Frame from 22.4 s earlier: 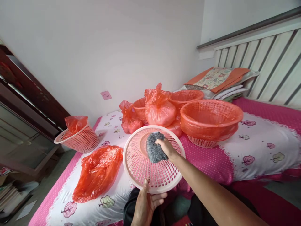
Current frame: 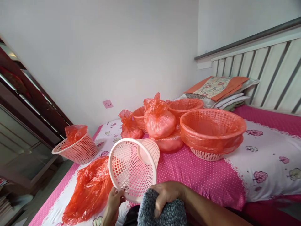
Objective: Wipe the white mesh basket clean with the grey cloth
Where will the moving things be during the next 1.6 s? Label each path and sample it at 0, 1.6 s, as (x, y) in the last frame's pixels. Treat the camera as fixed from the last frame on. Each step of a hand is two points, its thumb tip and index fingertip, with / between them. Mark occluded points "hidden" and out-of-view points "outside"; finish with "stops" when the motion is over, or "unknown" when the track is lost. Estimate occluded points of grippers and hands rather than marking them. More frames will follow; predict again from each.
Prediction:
white mesh basket: (135, 168) (143, 170)
grey cloth: (161, 211) (167, 152)
left hand: (128, 187)/(124, 187) (127, 173)/(128, 168)
right hand: (153, 221)/(149, 221) (170, 140)/(167, 140)

